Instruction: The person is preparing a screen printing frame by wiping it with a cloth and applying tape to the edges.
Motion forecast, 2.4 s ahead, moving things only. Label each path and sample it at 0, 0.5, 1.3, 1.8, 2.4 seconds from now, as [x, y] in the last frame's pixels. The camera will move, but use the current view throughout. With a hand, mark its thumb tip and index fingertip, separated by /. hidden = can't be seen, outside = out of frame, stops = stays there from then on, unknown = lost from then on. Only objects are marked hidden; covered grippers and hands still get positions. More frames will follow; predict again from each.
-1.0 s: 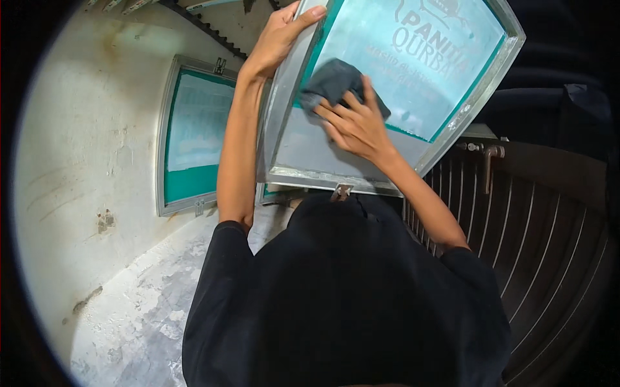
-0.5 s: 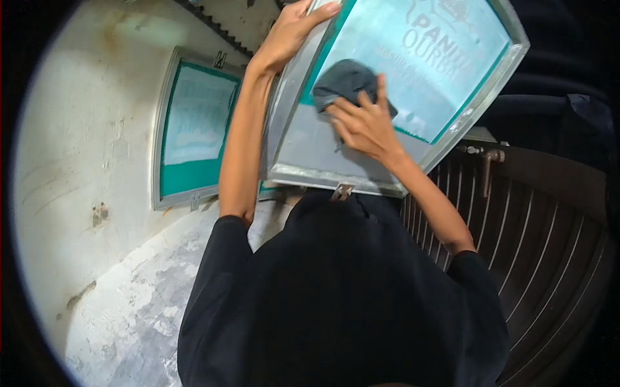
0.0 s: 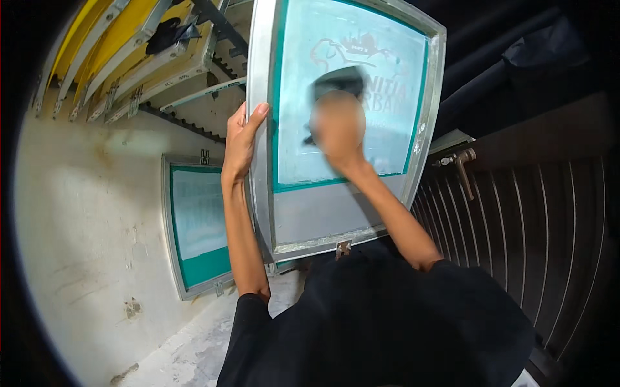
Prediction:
aluminum screen printing frame with teal stencil: [349, 126] [341, 126] [342, 108] [322, 119] [324, 128]
dark gray cloth: [336, 97] [341, 61] [320, 8] [299, 23] [354, 31]
left hand: [261, 109]/[268, 108] [257, 117]/[265, 117] [252, 111]/[260, 105] [237, 124]/[245, 121] [240, 135]/[248, 130]
right hand: [315, 131]/[314, 121] [313, 111]/[313, 99] [281, 55]/[284, 39] [267, 46]/[269, 30] [296, 34]/[306, 26]

